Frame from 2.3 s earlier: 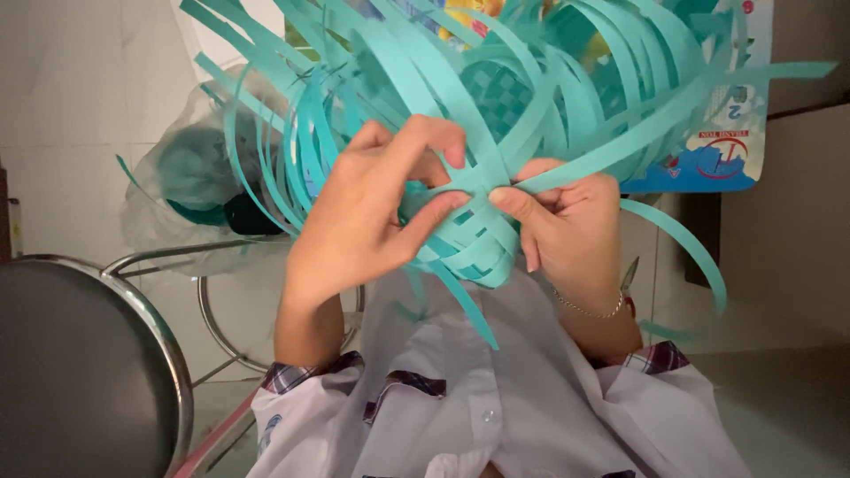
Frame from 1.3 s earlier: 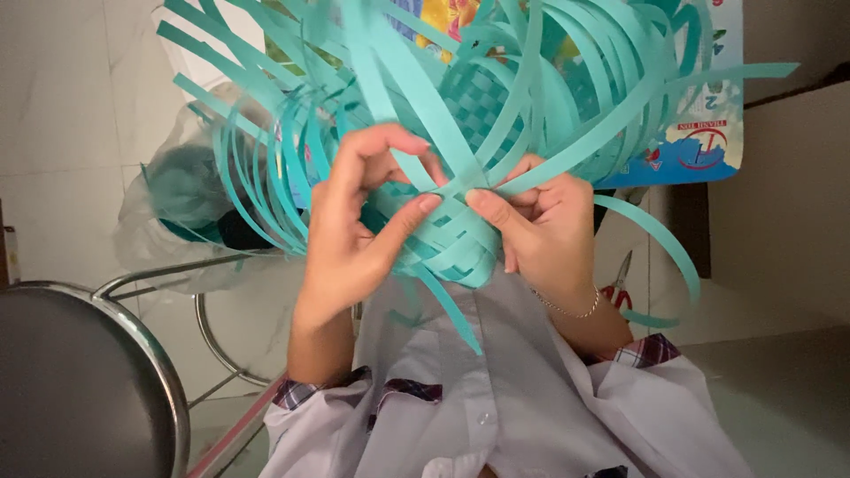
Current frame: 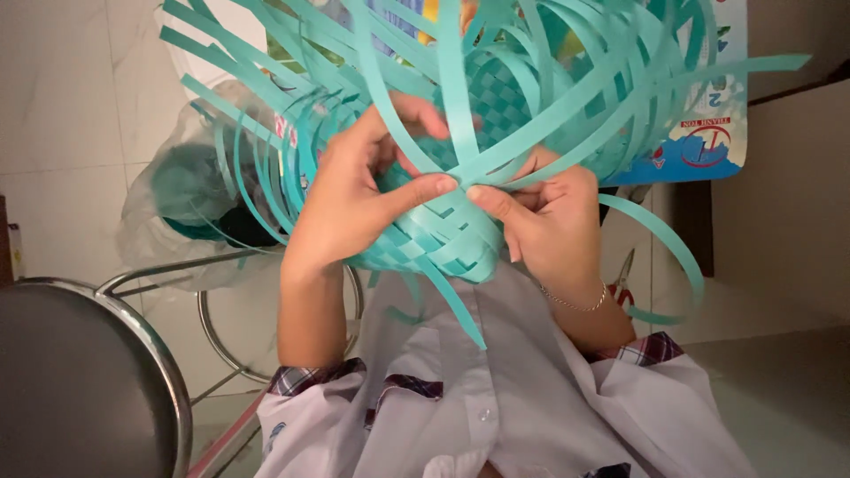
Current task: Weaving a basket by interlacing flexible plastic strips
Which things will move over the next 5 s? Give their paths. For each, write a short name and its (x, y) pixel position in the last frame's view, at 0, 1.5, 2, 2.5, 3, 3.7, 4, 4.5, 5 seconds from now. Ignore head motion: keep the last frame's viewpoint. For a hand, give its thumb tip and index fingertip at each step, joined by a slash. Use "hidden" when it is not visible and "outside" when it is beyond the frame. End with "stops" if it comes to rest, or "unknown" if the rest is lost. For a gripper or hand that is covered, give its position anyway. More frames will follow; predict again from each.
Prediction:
left hand: (457, 173)/(436, 137) (487, 232)/(475, 106) (328, 141)/(327, 137) (443, 205)/(435, 201) (430, 203)/(427, 197) (378, 153)/(405, 143) (339, 129)/(361, 143) (320, 184)/(315, 156) (338, 100)/(358, 93)
right hand: (472, 188)/(508, 229) (479, 193)/(509, 237) (506, 181)/(534, 228) (508, 182)/(525, 202) (510, 182)/(528, 200) (511, 184)/(530, 207) (515, 186)/(534, 211) (515, 183)/(532, 202) (519, 184)/(533, 200)

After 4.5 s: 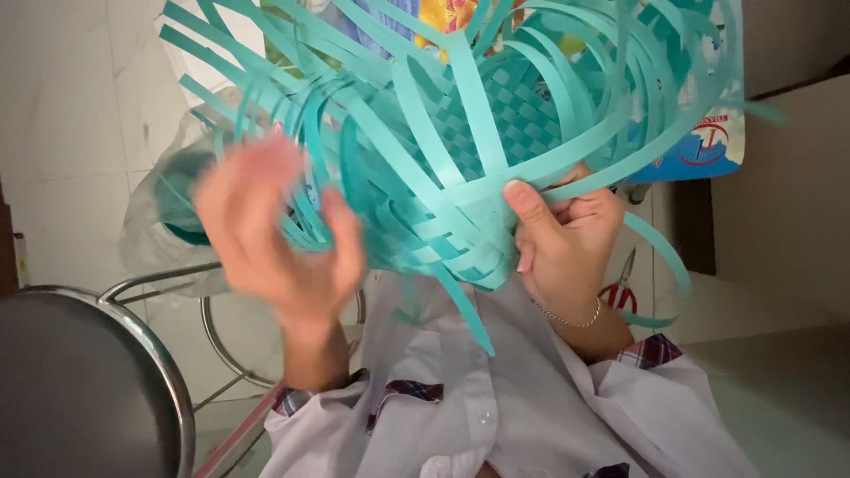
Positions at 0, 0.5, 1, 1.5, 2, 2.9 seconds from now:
left hand: (314, 191)/(307, 163) (331, 107)/(350, 100) (185, 218)/(193, 197) (381, 272)/(367, 283) (396, 258)/(395, 252) (369, 280)/(376, 269)

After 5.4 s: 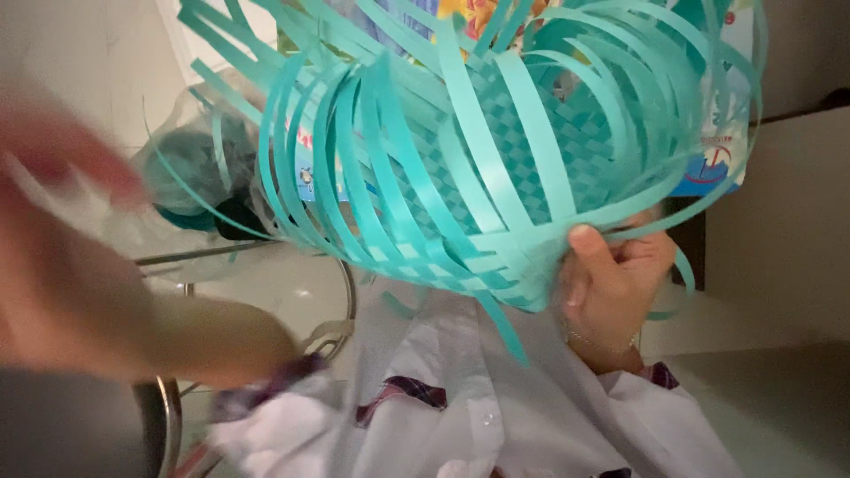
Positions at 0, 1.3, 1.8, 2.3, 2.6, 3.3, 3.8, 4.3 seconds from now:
teal woven plastic-strip basket: (485, 159) (511, 148) (525, 141) (522, 141) (514, 146) (525, 144) (518, 138) (510, 145)
right hand: (574, 220)/(592, 278) (599, 198)/(600, 229) (562, 196)/(576, 210) (556, 196)/(563, 220) (559, 205)/(577, 255) (522, 179)/(530, 213) (497, 166)/(510, 193) (516, 176)/(519, 192)

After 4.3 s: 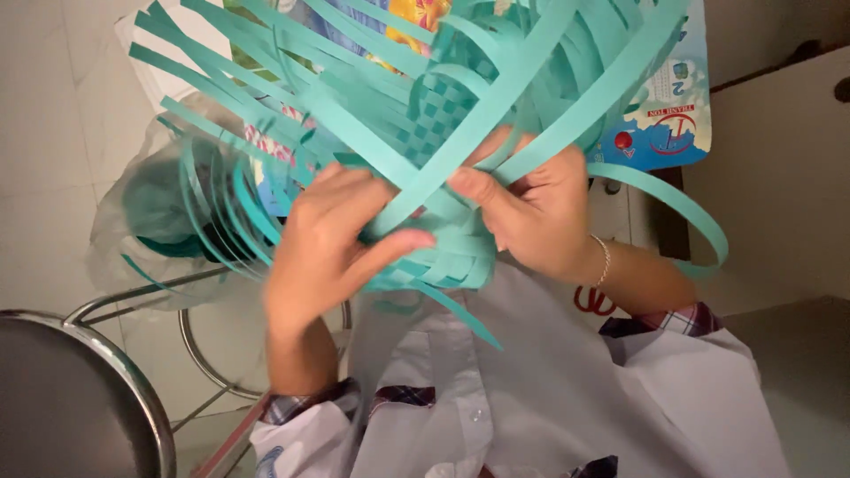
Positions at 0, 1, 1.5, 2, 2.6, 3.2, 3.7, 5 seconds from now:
left hand: (426, 232)/(384, 221) (389, 193)/(405, 168) (411, 226)/(397, 224) (399, 254)/(391, 238) (394, 216)/(333, 179) (380, 291)/(366, 281) (187, 336)/(241, 318) (278, 286)/(266, 306)
right hand: (454, 170)/(463, 185) (486, 174)/(482, 193) (500, 183)/(492, 199) (496, 189)/(484, 207) (498, 173)/(487, 186) (505, 171)/(494, 179) (523, 152)/(507, 176) (511, 162)/(505, 180)

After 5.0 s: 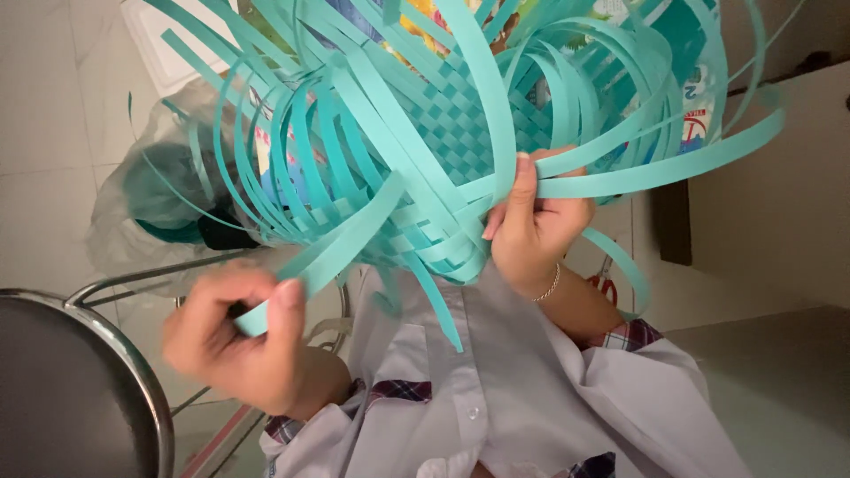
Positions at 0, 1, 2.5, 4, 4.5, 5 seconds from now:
left hand: (290, 277)/(276, 297) (322, 192)/(300, 245) (373, 143)/(374, 122) (407, 136)/(450, 114) (452, 151)/(451, 135) (472, 137)/(450, 123)
right hand: (527, 161)/(519, 179) (516, 144)/(513, 167) (521, 140)/(495, 167) (523, 140)/(509, 156) (525, 141)/(514, 154) (525, 141)/(515, 159)

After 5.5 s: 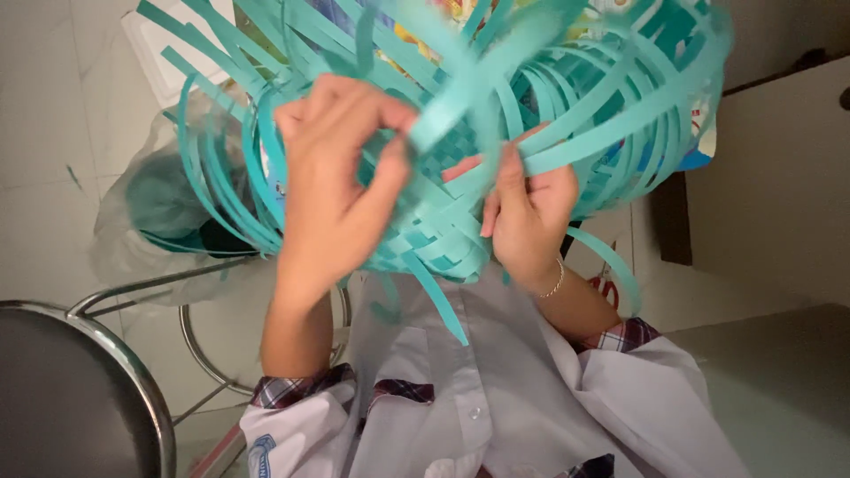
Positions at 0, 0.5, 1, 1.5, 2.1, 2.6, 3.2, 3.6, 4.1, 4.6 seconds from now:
left hand: (402, 150)/(421, 148) (453, 189)/(465, 191) (471, 145)/(464, 135) (466, 152)/(458, 152) (464, 142)/(446, 140) (462, 158)/(462, 154) (419, 200)/(418, 187) (428, 206)/(431, 192) (416, 192)/(419, 182) (404, 152)/(404, 139)
right hand: (508, 144)/(501, 172) (493, 128)/(493, 149) (492, 153)/(504, 169) (485, 184)/(498, 160) (487, 196)/(512, 176) (492, 171)/(509, 147) (592, 156)/(578, 154) (530, 194)/(509, 179) (525, 188)/(463, 206) (513, 222)/(465, 228)

